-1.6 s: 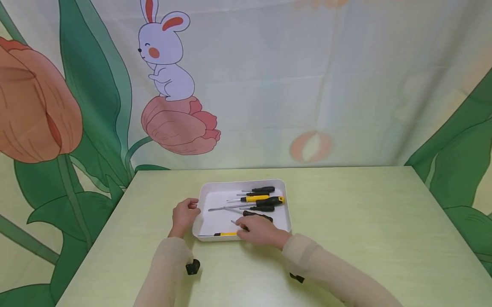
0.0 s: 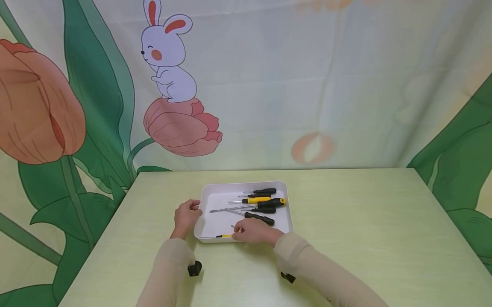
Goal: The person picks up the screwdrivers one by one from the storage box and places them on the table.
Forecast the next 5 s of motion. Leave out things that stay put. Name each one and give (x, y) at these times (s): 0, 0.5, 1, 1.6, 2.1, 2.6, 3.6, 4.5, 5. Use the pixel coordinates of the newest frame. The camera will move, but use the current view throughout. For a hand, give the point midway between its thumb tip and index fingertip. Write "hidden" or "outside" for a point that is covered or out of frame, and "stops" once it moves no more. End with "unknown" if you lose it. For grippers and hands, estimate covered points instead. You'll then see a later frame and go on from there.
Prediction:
yellow-handled screwdriver: (228, 236) (228, 236) (228, 236) (230, 237) (231, 235) (236, 235) (246, 228) (253, 220) (264, 214)
right hand: (231, 227) (231, 226) (232, 221) (230, 224) (231, 225) (237, 225) (246, 220) (251, 217) (258, 210)

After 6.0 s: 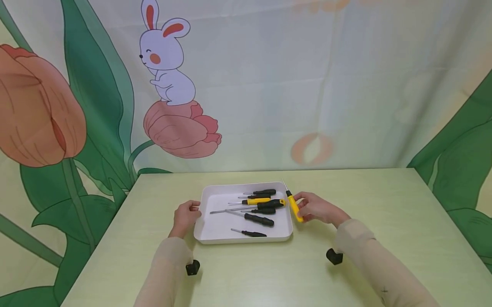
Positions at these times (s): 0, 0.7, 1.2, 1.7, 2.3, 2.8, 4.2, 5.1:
yellow-handled screwdriver: (293, 204) (305, 212) stops
right hand: (283, 202) (294, 208) (294, 210) (293, 210) (293, 210) (294, 212) (296, 205) (275, 203)

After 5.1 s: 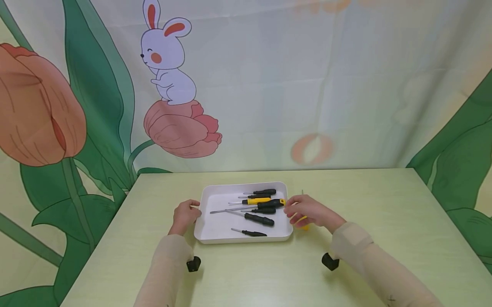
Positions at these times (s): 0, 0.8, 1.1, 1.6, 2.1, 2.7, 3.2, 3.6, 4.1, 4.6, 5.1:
small black screwdriver: (251, 233) (251, 233) (251, 233) (251, 233) (251, 233) (251, 234) (251, 233) (251, 234) (255, 231) (257, 226) (257, 223)
right hand: (275, 203) (257, 208) (253, 211) (248, 217) (246, 219) (246, 223) (246, 224) (247, 225) (248, 224) (250, 220) (250, 216)

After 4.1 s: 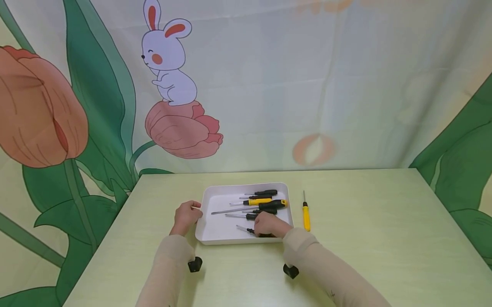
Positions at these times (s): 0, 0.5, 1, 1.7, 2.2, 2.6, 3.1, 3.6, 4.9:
small black screwdriver: (256, 232) (258, 227) (259, 223) (268, 216) (280, 206) (290, 203) (301, 204) (311, 208) (316, 215)
right hand: (249, 225) (251, 221) (251, 217) (260, 209) (271, 200) (279, 197) (290, 199) (297, 201) (303, 208)

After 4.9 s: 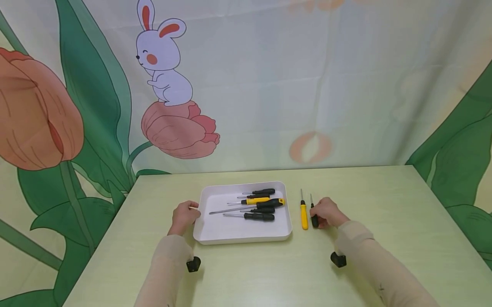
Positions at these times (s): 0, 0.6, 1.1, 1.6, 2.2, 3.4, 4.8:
right hand: (301, 206) (301, 207) (300, 207) (299, 208) (299, 207) (296, 196) (263, 201)

